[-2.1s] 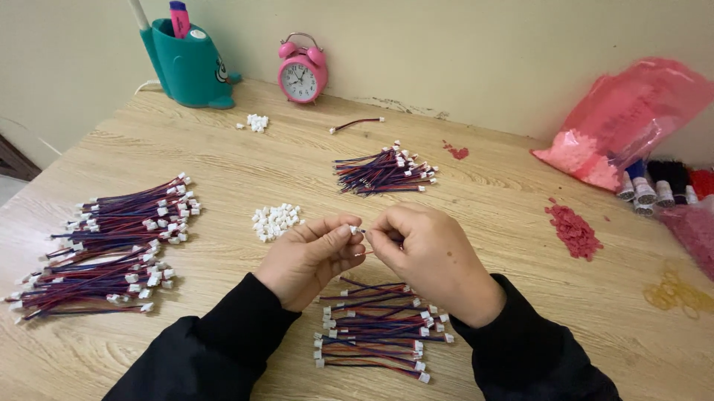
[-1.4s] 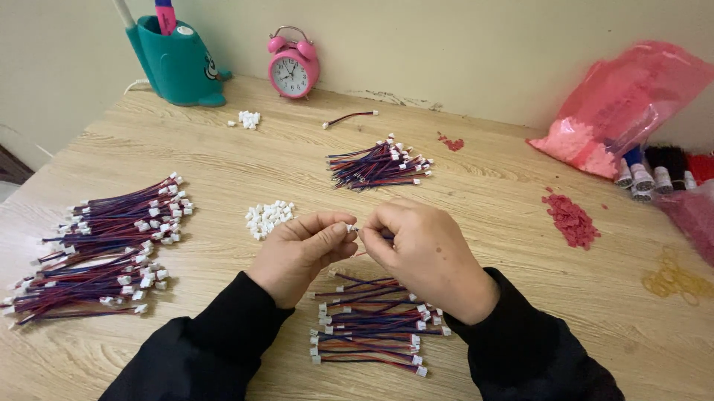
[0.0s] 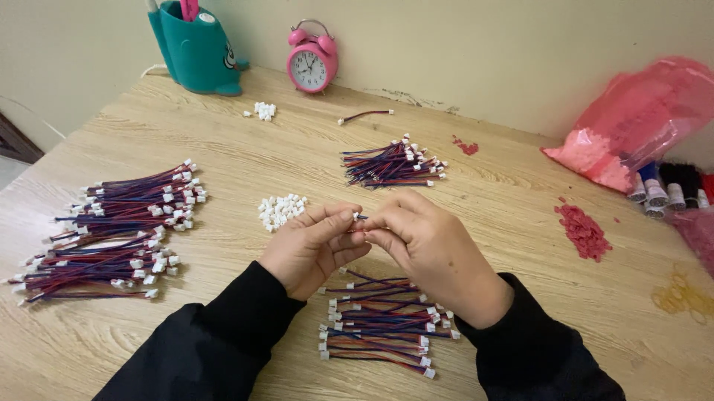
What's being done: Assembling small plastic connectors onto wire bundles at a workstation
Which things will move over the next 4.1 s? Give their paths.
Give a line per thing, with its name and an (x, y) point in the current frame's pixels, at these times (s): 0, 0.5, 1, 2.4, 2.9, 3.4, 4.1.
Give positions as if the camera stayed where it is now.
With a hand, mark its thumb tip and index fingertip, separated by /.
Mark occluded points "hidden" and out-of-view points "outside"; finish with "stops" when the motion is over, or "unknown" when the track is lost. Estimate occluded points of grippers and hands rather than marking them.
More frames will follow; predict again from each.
red and blue wire pair: (365, 219) (364, 221) (366, 222) (392, 230) (401, 278) (388, 287) (388, 287)
red and blue wire pair: hidden hidden hidden hidden (402, 185) (415, 198) (427, 234)
left hand: (348, 215)/(358, 210) (346, 216)/(354, 210) (348, 221)/(353, 203) (345, 220)/(349, 208) (400, 304)/(400, 285) (373, 244)/(380, 233) (422, 243)/(424, 240)
right hand: (369, 230)/(365, 233) (365, 236)/(370, 241) (375, 223)/(379, 229) (443, 177)/(438, 170) (425, 189)/(430, 182) (446, 211)/(443, 206) (439, 240)/(432, 211)

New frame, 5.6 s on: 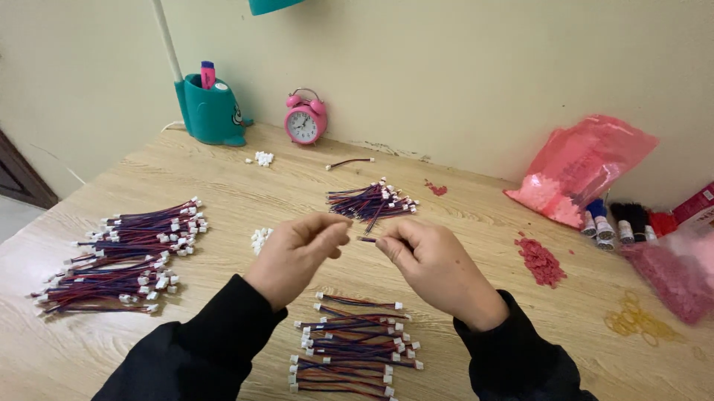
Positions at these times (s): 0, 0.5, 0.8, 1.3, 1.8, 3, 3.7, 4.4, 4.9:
red and blue wire pair: (370, 239) (366, 243) (361, 241) (356, 261) (362, 257) (358, 258) (355, 261) stops
left hand: (345, 230)/(352, 225) (352, 244)/(353, 241) (350, 242)/(352, 242) (346, 259)/(348, 259) (280, 241)/(280, 235) (331, 245)/(328, 239) (334, 255)/(346, 252) (334, 256)/(346, 254) (339, 261)/(345, 257)
right hand: (380, 239)/(379, 249) (379, 240)/(376, 250) (372, 240)/(369, 248) (363, 263)/(359, 267) (367, 259)/(365, 261) (362, 262)/(362, 265) (360, 263)/(364, 269) (362, 263)/(368, 270) (361, 263)/(369, 272)

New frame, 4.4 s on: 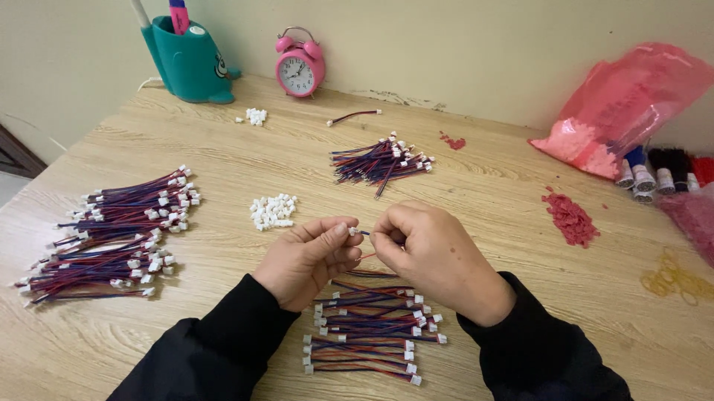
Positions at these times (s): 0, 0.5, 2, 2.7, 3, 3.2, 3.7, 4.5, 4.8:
red and blue wire pair: (368, 234) (369, 236) (361, 230) (360, 231) (360, 231) (362, 235) (360, 233) (357, 222) (352, 222)
right hand: (375, 236)/(382, 243) (374, 236)/(383, 246) (370, 228)/(368, 237) (367, 230)/(361, 235) (367, 233)/(364, 238) (368, 234)/(363, 239) (363, 229)/(359, 236) (355, 236)/(360, 234) (349, 241)/(349, 245)

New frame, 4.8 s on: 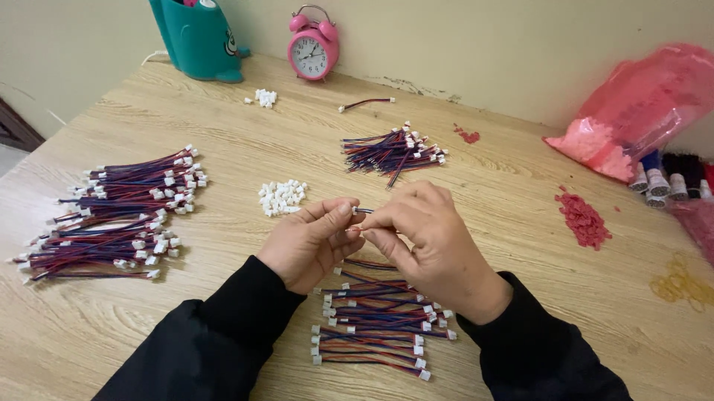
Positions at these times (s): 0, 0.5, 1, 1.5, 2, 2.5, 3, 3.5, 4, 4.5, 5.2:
red and blue wire pair: (367, 212) (371, 215) (370, 215) (370, 217) (370, 219) (369, 221) (387, 231) (392, 265) (378, 266) stops
small white plastic connector: (355, 209) (358, 215) (358, 217) (358, 217) (359, 219) (361, 221) (349, 219) (344, 240) (339, 261) stops
red and blue wire pair: hidden hidden hidden hidden hidden hidden hidden (400, 172) (391, 162) (386, 215) (396, 242)
left hand: (346, 206)/(358, 203) (351, 213)/(356, 203) (351, 212)/(356, 201) (351, 214)/(356, 202) (352, 218)/(357, 204) (356, 217)/(357, 203) (345, 220)/(349, 206) (371, 268)/(376, 261) (347, 212)/(347, 185) (341, 226)/(350, 227) (401, 253)/(403, 251)
right hand: (366, 230)/(366, 235) (379, 217)/(384, 226) (379, 218)/(381, 223) (379, 217)/(380, 224) (378, 219)/(379, 224) (376, 223)/(377, 228) (417, 190)/(411, 187) (404, 163)/(396, 161) (403, 157)/(397, 160) (431, 204)/(419, 183) (409, 242)/(397, 239)

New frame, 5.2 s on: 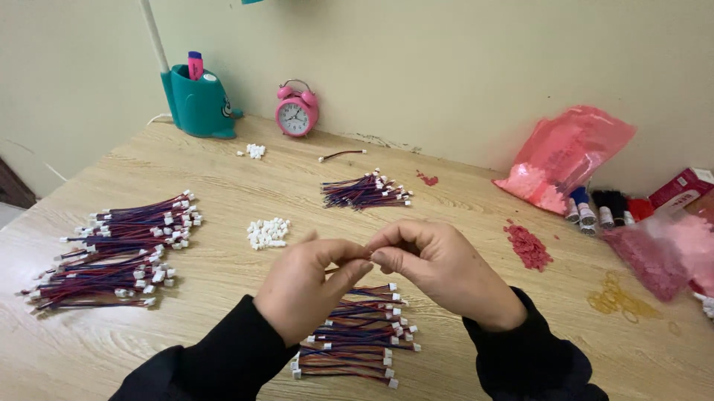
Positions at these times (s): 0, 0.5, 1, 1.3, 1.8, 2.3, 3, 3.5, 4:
red and blue wire pair: (367, 256) (364, 243) (363, 255) (344, 269) (341, 262) (337, 257) (324, 287) (337, 268) (338, 266)
left hand: (371, 264)/(374, 264) (361, 251)/(364, 252) (330, 266)/(334, 266) (339, 272)/(342, 270) (330, 264)/(333, 261) (328, 258)/(330, 258) (317, 289)/(318, 294) (292, 219)/(291, 215) (293, 219)/(289, 224)
right hand: (376, 255)/(368, 254) (369, 235)/(367, 236) (386, 231)/(386, 206) (345, 268)/(341, 274) (347, 263)/(346, 273) (343, 257)/(341, 251) (328, 283)/(334, 293) (343, 269)/(345, 279) (344, 268)/(345, 277)

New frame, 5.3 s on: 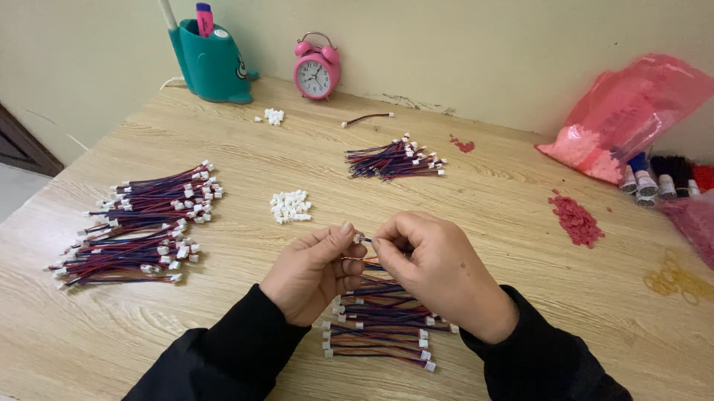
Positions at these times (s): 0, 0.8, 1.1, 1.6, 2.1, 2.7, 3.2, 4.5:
left hand: (348, 229)/(354, 240) (352, 232)/(353, 244) (343, 226)/(354, 236) (349, 230)/(357, 242) (354, 235)/(356, 245) (354, 238)/(354, 247) (354, 240)/(354, 243) (361, 246)/(365, 242)

